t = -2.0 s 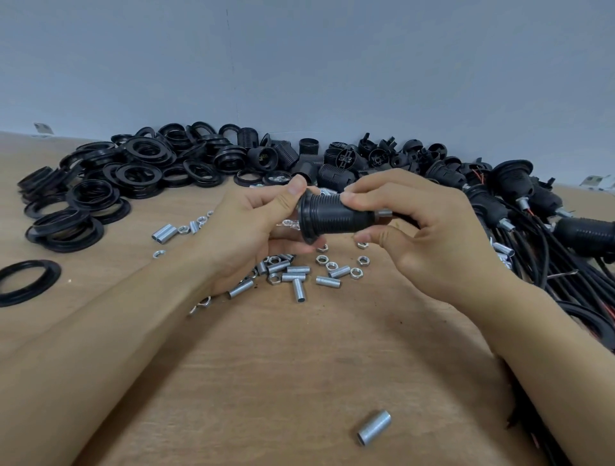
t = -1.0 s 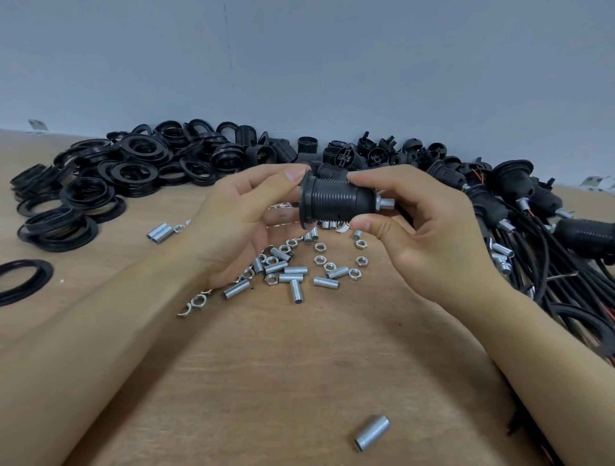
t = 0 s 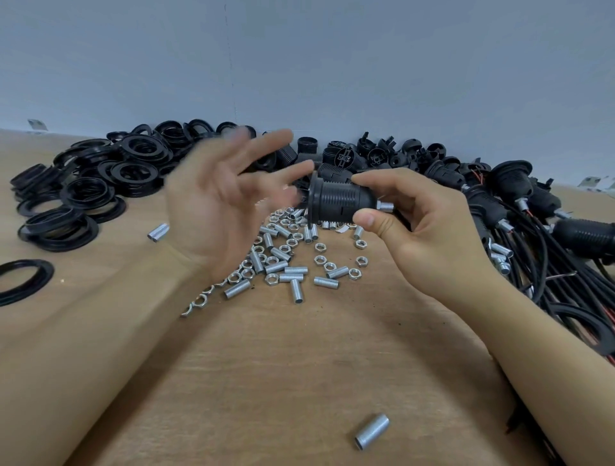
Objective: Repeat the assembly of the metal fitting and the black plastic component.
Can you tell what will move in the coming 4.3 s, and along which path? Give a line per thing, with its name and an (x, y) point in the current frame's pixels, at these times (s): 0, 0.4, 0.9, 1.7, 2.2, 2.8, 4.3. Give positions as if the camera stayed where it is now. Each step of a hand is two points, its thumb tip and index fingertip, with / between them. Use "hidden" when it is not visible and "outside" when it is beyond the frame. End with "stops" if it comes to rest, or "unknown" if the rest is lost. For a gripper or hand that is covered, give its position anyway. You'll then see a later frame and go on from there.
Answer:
black lamp socket with cable: (343, 201) (343, 205) (349, 201) (518, 167) (522, 199) stops
black plastic shade ring: (314, 200) (316, 205) (323, 200) (443, 191) (518, 184) stops
left hand: (246, 138)/(287, 151) (263, 156)/(292, 157) (255, 157)/(281, 159) (294, 232)/(295, 225) (283, 227)/(291, 220) (281, 226)/(273, 219) (291, 247)/(289, 254)
right hand: (357, 212)/(352, 176) (361, 212)/(350, 180) (362, 210)/(355, 177) (473, 198)/(487, 185) (398, 232)/(378, 231) (395, 220)/(396, 213) (373, 212)/(362, 213)

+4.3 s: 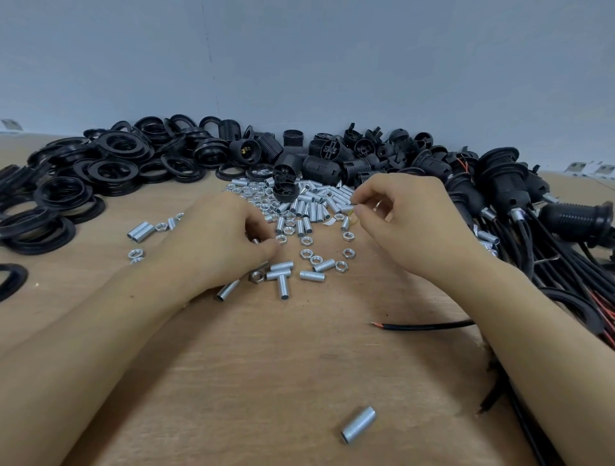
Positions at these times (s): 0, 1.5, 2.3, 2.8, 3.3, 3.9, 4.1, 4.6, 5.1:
threaded metal tube: (348, 208) (320, 199) (309, 193) (317, 195) (314, 202) (323, 197) (325, 197) (326, 195) (473, 130)
metal hex nut: hidden (311, 198) (300, 193) (307, 195) (307, 202) (317, 198) (320, 197) (322, 194) (475, 133)
left hand: (276, 242)/(275, 249) (307, 201)/(309, 188) (295, 198)/(291, 181) (305, 194)/(299, 183) (301, 196)/(308, 198) (267, 185)/(289, 156) (267, 168)/(297, 161) (239, 139)/(297, 158) (298, 192)/(302, 207)
right hand: (358, 203)/(348, 204) (329, 206)/(324, 195) (356, 190)/(347, 181) (321, 203)/(319, 194) (332, 200)/(327, 198) (328, 195)/(328, 210) (331, 193)/(328, 208) (331, 192)/(326, 207) (485, 125)/(469, 140)

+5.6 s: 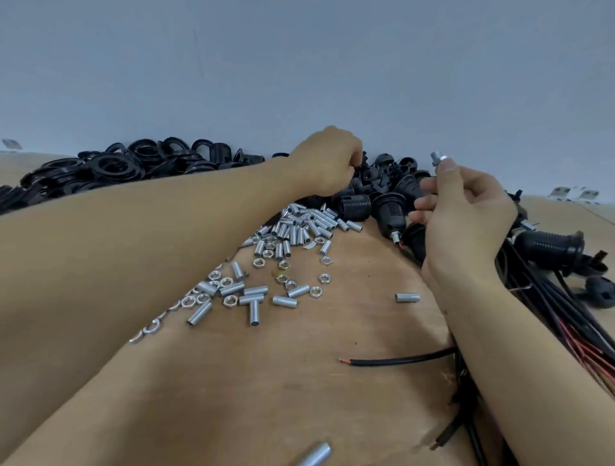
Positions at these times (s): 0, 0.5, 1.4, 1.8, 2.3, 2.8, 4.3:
threaded metal tube: (438, 160) (423, 159) (284, 228) (283, 229) (272, 228) (285, 232) (289, 240)
metal hex nut: (440, 161) (425, 162) (278, 227) (280, 228) (266, 227) (282, 233) (286, 240)
black plastic socket cap: hidden (364, 169) (259, 223) (261, 227) (249, 228) (262, 232) (265, 240)
left hand: (346, 163)/(354, 161) (353, 169)/(358, 160) (255, 225)/(263, 202) (259, 237)/(262, 202) (252, 221)/(261, 208) (262, 243)/(263, 210) (263, 249)/(269, 216)
right hand: (450, 161)/(442, 171) (433, 162)/(428, 170) (288, 235)/(284, 226) (291, 230)/(288, 222) (282, 230)/(277, 225) (292, 213)/(310, 254) (287, 215)/(304, 263)

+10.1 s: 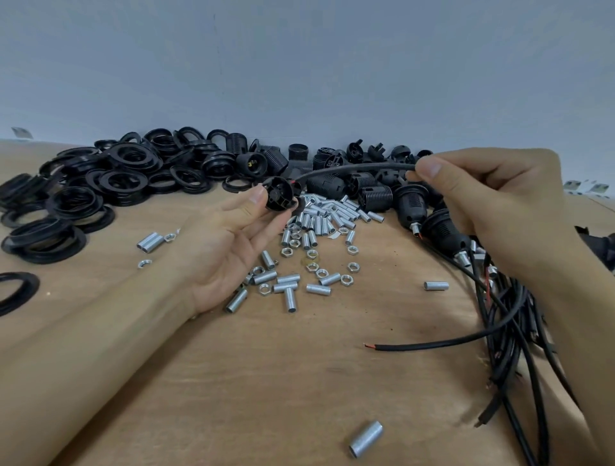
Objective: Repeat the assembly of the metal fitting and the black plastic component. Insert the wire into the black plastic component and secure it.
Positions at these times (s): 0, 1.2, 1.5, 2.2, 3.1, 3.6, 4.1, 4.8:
threaded metal tube: hidden hidden hidden (256, 185) (271, 184) (355, 188) hidden hidden
metal hex nut: hidden hidden hidden (263, 184) (274, 181) (361, 185) hidden hidden
black plastic socket cap: (279, 193) (282, 192) (282, 191) (282, 185) (286, 173) (373, 176) hidden hidden
black cable with red wire: (370, 166) (373, 175) (369, 176) (357, 194) (374, 179) (329, 202) hidden hidden
left hand: (265, 190)/(278, 187) (266, 185)/(287, 186) (266, 183)/(287, 186) (277, 190)/(259, 167) (268, 182)/(279, 192) (308, 219)/(313, 231) unknown
right hand: (423, 159)/(414, 164) (412, 167)/(406, 173) (410, 170)/(402, 171) (378, 193)/(372, 206) (377, 221)/(350, 171) (375, 171)/(360, 171) unknown

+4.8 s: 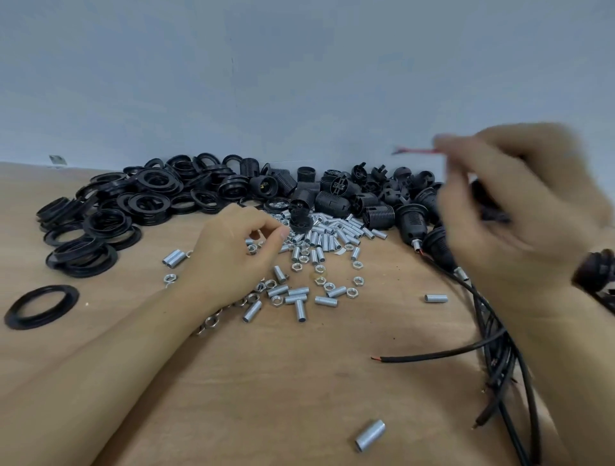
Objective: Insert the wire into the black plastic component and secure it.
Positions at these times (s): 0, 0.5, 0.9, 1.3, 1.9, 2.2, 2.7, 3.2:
black plastic socket cap: hidden (410, 247) (451, 228) (450, 225) (390, 263) (386, 246) (380, 248) (377, 254)
black cable with red wire: hidden (391, 194) (454, 175) (457, 167) (378, 199) (368, 223) (367, 225) (362, 232)
black threaded socket body: hidden hidden hidden (382, 187) (302, 227) (302, 237) (306, 239) (308, 242)

